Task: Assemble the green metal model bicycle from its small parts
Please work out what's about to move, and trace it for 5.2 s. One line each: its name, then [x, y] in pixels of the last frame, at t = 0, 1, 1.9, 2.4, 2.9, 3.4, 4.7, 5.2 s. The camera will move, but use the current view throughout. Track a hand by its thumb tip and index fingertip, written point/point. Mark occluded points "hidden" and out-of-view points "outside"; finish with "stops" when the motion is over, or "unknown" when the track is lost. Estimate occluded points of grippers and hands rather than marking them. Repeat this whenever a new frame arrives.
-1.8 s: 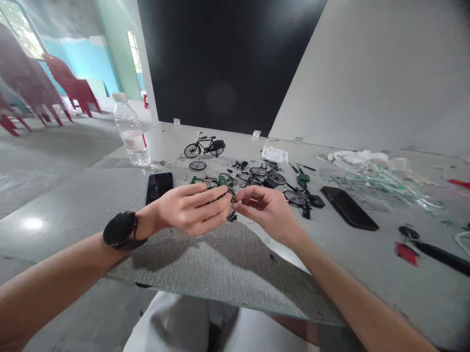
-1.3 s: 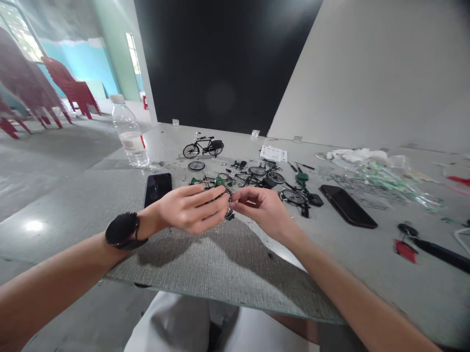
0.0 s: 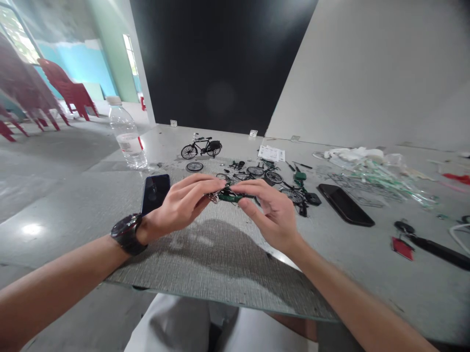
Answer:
green model bicycle frame with wheel: [227, 196] [220, 188] [226, 190] [235, 192] [238, 192] [238, 192] [232, 191] [232, 192]
left hand: [211, 196]/[227, 186] [216, 196]/[224, 180] [222, 205]/[232, 174] [229, 221]/[235, 182] [231, 226]/[235, 183] [231, 224]/[236, 184] [231, 219]/[231, 179] [231, 222]/[230, 179]
right hand: [240, 200]/[231, 191] [231, 196]/[235, 195] [241, 194]/[234, 193] [245, 191]/[241, 196] [246, 190]/[243, 196] [246, 190]/[242, 195] [247, 189]/[242, 187] [245, 193]/[243, 190]

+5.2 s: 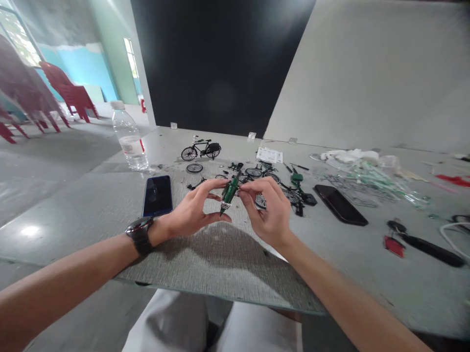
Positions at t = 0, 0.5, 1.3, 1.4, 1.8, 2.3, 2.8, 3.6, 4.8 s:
left hand: [230, 220]/[228, 179] [229, 222]/[228, 181] [228, 213]/[229, 182] [228, 212]/[229, 180] [227, 217]/[237, 184] [220, 202]/[237, 188] [217, 197]/[227, 194] [217, 192]/[222, 196] [219, 190]/[224, 194]

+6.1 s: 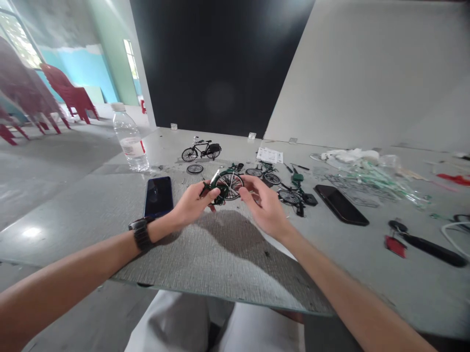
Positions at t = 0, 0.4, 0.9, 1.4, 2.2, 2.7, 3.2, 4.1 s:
green model bicycle frame with wheel: [225, 187] [233, 178] [225, 171] [225, 173] [222, 183] [199, 163] [202, 169] [199, 169]
left hand: [222, 188]/[222, 193] [225, 193]/[222, 206] [218, 185]/[209, 204] [215, 181]/[211, 201] [225, 199]/[226, 194] [205, 169]/[200, 170] [209, 176]/[205, 181] [205, 175]/[200, 177]
right hand: [238, 189]/[235, 178] [242, 183]/[244, 179] [237, 189]/[234, 187] [240, 190]/[241, 169] [230, 197]/[233, 174] [237, 181]/[237, 173] [240, 179]/[238, 179] [243, 186]/[243, 184]

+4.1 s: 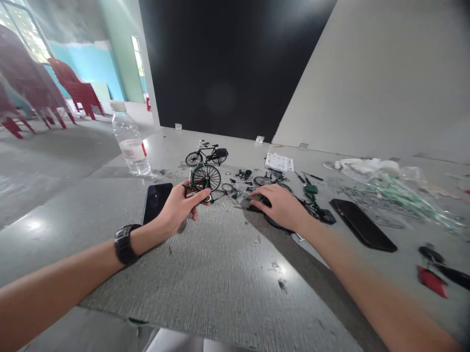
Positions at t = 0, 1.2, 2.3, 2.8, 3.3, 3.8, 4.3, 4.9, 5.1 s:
green model bicycle frame with wheel: [204, 181] [193, 171] [212, 188] [219, 198] [218, 198] [219, 199] [220, 201] [226, 208] [233, 218]
small black screwdriver: hidden hidden [274, 197] [272, 201] [267, 204] [260, 206] [241, 249] stops
left hand: [212, 190]/[205, 189] [201, 177]/[196, 177] [219, 199]/[211, 199] [225, 211]/[216, 206] [223, 209]/[215, 206] [224, 212]/[216, 208] [226, 214]/[217, 209] [230, 224]/[223, 217] [235, 236]/[230, 226]
right hand: [252, 200]/[251, 197] [241, 172]/[238, 175] [266, 194]/[267, 195] [265, 193]/[266, 194] [266, 193]/[264, 190] [263, 192]/[260, 192] stops

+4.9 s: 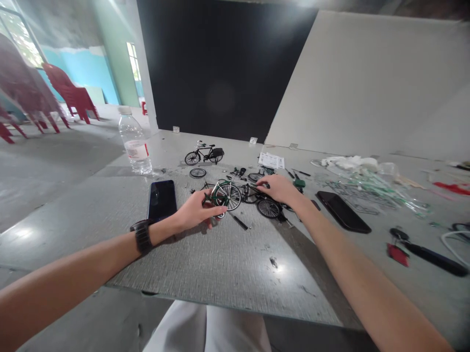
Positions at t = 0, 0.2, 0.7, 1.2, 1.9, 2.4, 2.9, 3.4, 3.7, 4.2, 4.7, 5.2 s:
green model bicycle frame with wheel: [225, 197] [231, 204] [234, 210] [229, 200] [216, 186] [220, 188] [216, 185] [217, 188] [218, 189] [221, 191] [219, 187] [219, 192]
thin metal bicycle stay: hidden hidden [262, 180] [249, 199] [230, 208] [238, 187] [236, 182] [230, 185] [230, 187] [233, 189] [243, 175] [233, 187]
left hand: [229, 209]/[222, 206] [233, 218]/[228, 212] [235, 226]/[230, 219] [232, 212]/[226, 209] [222, 194]/[216, 193] [226, 199]/[222, 196] [220, 192]/[217, 190] [222, 197]/[220, 195] [223, 198]/[218, 196] [225, 197]/[224, 196] [225, 194]/[221, 192] [225, 197]/[224, 195]
right hand: [258, 186]/[256, 188] [258, 187]/[254, 185] [262, 179]/[262, 184] [249, 200]/[248, 209] [231, 214]/[234, 220] [238, 188]/[235, 190] [242, 186]/[238, 182] [241, 190]/[232, 188] [242, 192]/[230, 189] [244, 193]/[234, 190] [254, 185]/[244, 178] [243, 193]/[232, 190]

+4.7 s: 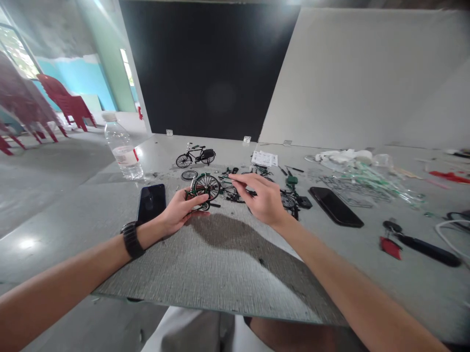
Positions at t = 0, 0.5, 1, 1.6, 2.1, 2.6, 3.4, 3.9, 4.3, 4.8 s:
thin metal bicycle stay: [226, 176] [217, 188] [215, 192] [215, 193] [213, 194] [212, 194] [211, 195] [212, 194] [211, 196] hidden
left hand: [209, 196]/[208, 193] [210, 198]/[211, 196] [211, 200]/[212, 198] [212, 201]/[212, 200] [211, 199]/[207, 200] [211, 201]/[205, 201] [210, 199]/[204, 201] [210, 200]/[205, 203] [212, 201]/[204, 204] [208, 204]/[208, 191]
right hand: [238, 185]/[228, 178] [228, 194]/[217, 191] [229, 198]/[215, 195] [226, 198]/[217, 195] [217, 197]/[215, 195] [219, 197]/[214, 198] [215, 197]/[213, 197] [217, 197]/[213, 196] [216, 198]/[212, 198] [215, 202]/[211, 186]

